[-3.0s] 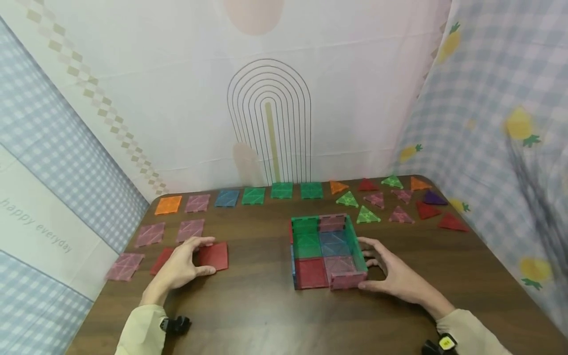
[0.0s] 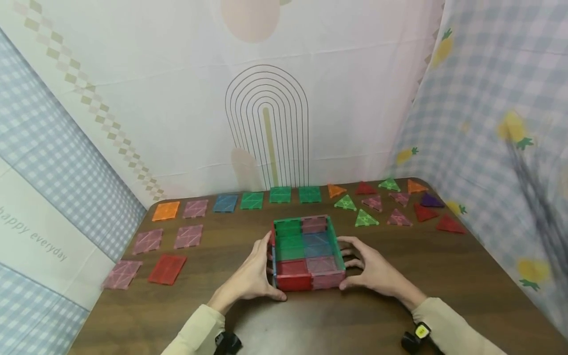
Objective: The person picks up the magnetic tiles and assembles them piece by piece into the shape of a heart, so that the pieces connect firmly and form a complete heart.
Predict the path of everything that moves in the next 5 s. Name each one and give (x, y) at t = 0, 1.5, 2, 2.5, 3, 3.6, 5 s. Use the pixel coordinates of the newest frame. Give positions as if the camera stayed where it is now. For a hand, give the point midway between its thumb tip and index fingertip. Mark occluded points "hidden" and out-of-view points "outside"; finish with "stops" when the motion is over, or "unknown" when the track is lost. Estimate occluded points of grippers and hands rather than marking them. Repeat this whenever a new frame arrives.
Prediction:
multicolored magnetic tile box: (305, 254) (290, 250) (290, 250) (290, 250) (290, 250) (304, 251) (308, 253)
red square tile: (295, 283) (277, 279) (277, 279) (277, 279) (277, 279) (291, 279) (295, 281)
green square tile: (310, 195) (319, 208) (327, 218) (334, 201) (306, 222) (315, 223) (321, 225)
green square tile: (280, 195) (280, 195) (280, 195) (280, 195) (280, 195) (280, 195) (279, 211)
left hand: (282, 261) (265, 255) (266, 256) (266, 256) (266, 256) (274, 257) (278, 218)
right hand: (338, 260) (322, 219) (325, 219) (334, 201) (309, 218) (318, 219) (355, 235)

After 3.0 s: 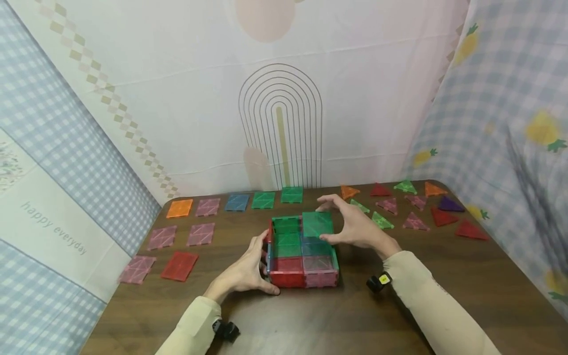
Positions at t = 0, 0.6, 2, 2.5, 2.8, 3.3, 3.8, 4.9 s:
multicolored magnetic tile box: (302, 252) (315, 253) (320, 255) stops
red square tile: (288, 281) (301, 281) (305, 283) stops
green square tile: (318, 224) (327, 225) (333, 227) stops
green square tile: (292, 195) (292, 195) (290, 211) (287, 205) (298, 224) (304, 225) stops
left hand: (277, 257) (284, 258) (289, 218) (284, 206) (295, 225) (299, 218) (267, 206) (265, 212)
right hand: (320, 220) (330, 221) (368, 239) stops

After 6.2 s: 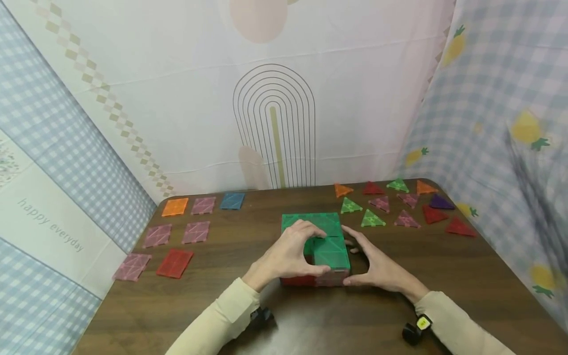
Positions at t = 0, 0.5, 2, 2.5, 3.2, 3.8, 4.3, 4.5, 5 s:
multicolored magnetic tile box: (314, 253) (314, 253) (314, 253) (314, 253) (314, 253) (312, 252) (287, 246) (273, 244) (264, 242)
red square tile: (298, 281) (298, 281) (298, 281) (298, 281) (298, 281) (300, 277) (274, 270) (260, 268) (250, 266)
green square tile: (327, 224) (327, 224) (327, 224) (327, 224) (327, 224) (325, 223) (301, 218) (286, 217) (279, 215)
green square tile: (295, 219) (295, 219) (295, 219) (295, 219) (295, 219) (293, 225) (271, 221) (258, 220) (251, 217)
green square tile: (330, 252) (330, 252) (330, 252) (330, 252) (330, 252) (330, 251) (305, 243) (289, 242) (281, 241)
blue square tile: (233, 201) (233, 201) (243, 217) (268, 222) (297, 251) (296, 251) (271, 246) (257, 244) (249, 243)
left hand: (330, 253) (313, 228) (245, 217) (269, 222) (297, 251) (287, 248) (267, 247) (253, 247) (244, 246)
right hand: (345, 251) (345, 251) (346, 251) (345, 250) (345, 250) (343, 249) (317, 245) (304, 243) (296, 244)

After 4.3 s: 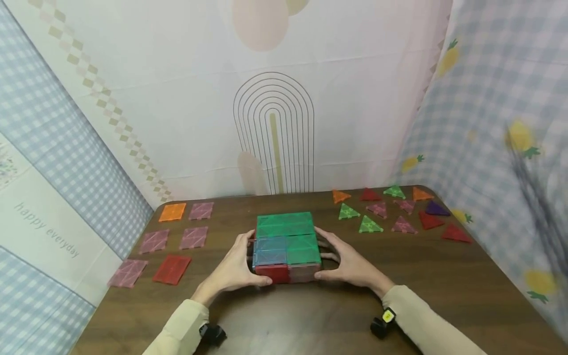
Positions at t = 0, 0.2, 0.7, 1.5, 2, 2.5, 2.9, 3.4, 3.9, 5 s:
multicolored magnetic tile box: (287, 250) (272, 249) (263, 247) stops
red square tile: (273, 275) (259, 274) (248, 271) (245, 272) (241, 274) stops
green square tile: (300, 223) (285, 221) (278, 220) stops
green square tile: (271, 226) (258, 225) (250, 222) stops
green square tile: (304, 248) (288, 247) (279, 246) (276, 246) stops
blue square tile: (271, 250) (256, 249) (247, 247) (241, 248) stops
light green triangle tile: (369, 226) (369, 226) (369, 226) (369, 226) (369, 226) (371, 230) (359, 247) (353, 251) (351, 247) (332, 242)
pink triangle tile: (403, 227) (403, 227) (403, 227) (404, 228) (405, 228) (400, 235) (400, 239) (397, 238) (364, 244) (347, 238)
left hand: (266, 252) (252, 252) (243, 251) (322, 224) (368, 233) (374, 242) (361, 252) (355, 250) (353, 248) (333, 242)
right hand: (316, 250) (303, 248) (295, 249) (383, 228) (405, 231) (400, 239) (398, 237) (392, 234) (369, 243) (377, 219)

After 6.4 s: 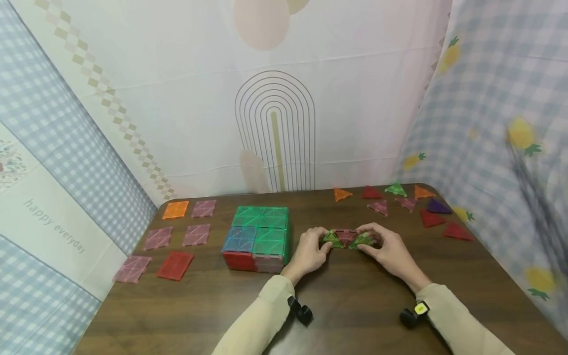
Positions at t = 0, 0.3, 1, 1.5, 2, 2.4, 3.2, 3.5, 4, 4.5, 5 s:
light green triangle tile: (332, 240) (332, 240) (318, 224) (302, 216) stops
pink triangle tile: (346, 237) (346, 237) (331, 224) (314, 217) stops
light green triangle tile: (362, 240) (360, 240) (343, 232) (325, 226) stops
pink triangle tile: (379, 207) (379, 207) (379, 207) (379, 207) (379, 207) (379, 207) (356, 251) (347, 258) (350, 258) (345, 256) (339, 256)
red triangle tile: (430, 219) (430, 219) (430, 219) (430, 219) (430, 219) (430, 219) (430, 219) (430, 219) (430, 219) (428, 218) (415, 230)
left hand: (333, 239) (334, 239) (331, 256) (329, 254) (331, 254) (332, 254) (341, 252) (342, 253) (349, 250) (348, 254) (342, 255)
right hand: (359, 239) (358, 241) (341, 231) (324, 225) (340, 226) (381, 216) (365, 259) (359, 262) (427, 219) (430, 224) (415, 233)

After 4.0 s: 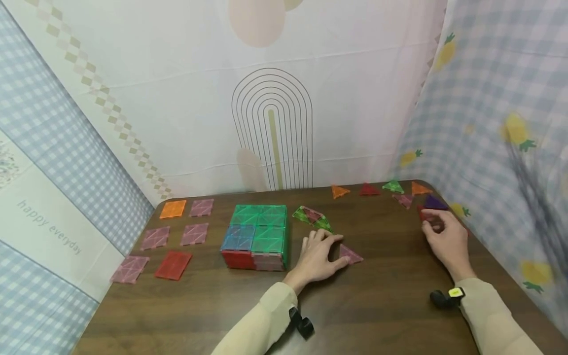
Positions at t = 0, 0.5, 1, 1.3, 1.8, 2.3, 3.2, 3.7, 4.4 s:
pink triangle tile: (350, 255) (345, 253) (339, 253) stops
red triangle tile: (427, 215) (425, 215) (413, 227) (401, 230) (368, 245) (355, 250) stops
red triangle tile: (453, 227) (453, 227) (453, 227) (453, 227) (453, 227) (453, 227) (450, 229) (429, 238) (390, 250)
right hand: (424, 216) (427, 221) (412, 229) (402, 229) (366, 243) (355, 249) (447, 224) (420, 237) (382, 247)

